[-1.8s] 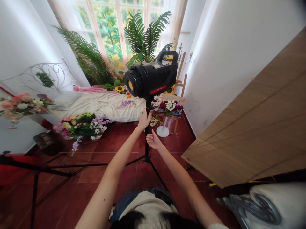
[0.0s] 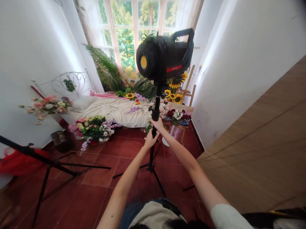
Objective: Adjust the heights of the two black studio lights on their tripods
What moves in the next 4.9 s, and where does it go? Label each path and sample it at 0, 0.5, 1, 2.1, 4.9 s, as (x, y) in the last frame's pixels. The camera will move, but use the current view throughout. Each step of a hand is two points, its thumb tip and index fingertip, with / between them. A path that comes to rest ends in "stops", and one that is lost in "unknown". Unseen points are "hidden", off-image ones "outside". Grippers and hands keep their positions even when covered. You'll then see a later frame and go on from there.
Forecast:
black LED studio light with handle: (164, 57) (169, 15) (169, 20) (168, 22) hidden
right hand: (150, 120)/(152, 122) (149, 90)/(152, 94) unknown

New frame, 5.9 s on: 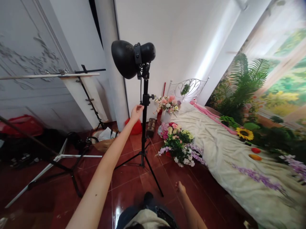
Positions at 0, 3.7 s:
left hand: (142, 109)/(142, 109) (148, 89)/(146, 89)
right hand: (177, 177)/(177, 184) (146, 134)/(147, 136)

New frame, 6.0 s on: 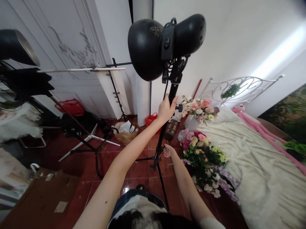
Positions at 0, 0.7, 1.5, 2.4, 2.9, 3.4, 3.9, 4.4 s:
black studio lamp with dome reflector: (165, 45) (161, 73) (155, 122) stops
left hand: (178, 97)/(176, 96) (173, 111)/(172, 111) (164, 137)/(164, 137) stops

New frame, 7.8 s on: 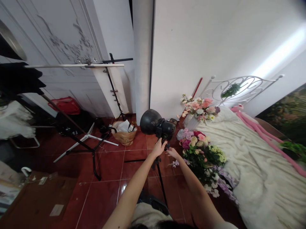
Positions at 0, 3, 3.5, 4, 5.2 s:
left hand: (166, 142)/(165, 140) outside unknown

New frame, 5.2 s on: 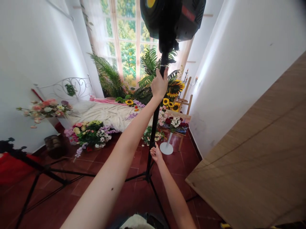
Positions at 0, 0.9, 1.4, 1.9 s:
black LED studio light with handle: (172, 16) (165, 48) (161, 90) (160, 97)
left hand: (167, 69)/(161, 71) (163, 95)/(159, 95) (157, 120)/(155, 119) (157, 124)/(155, 123)

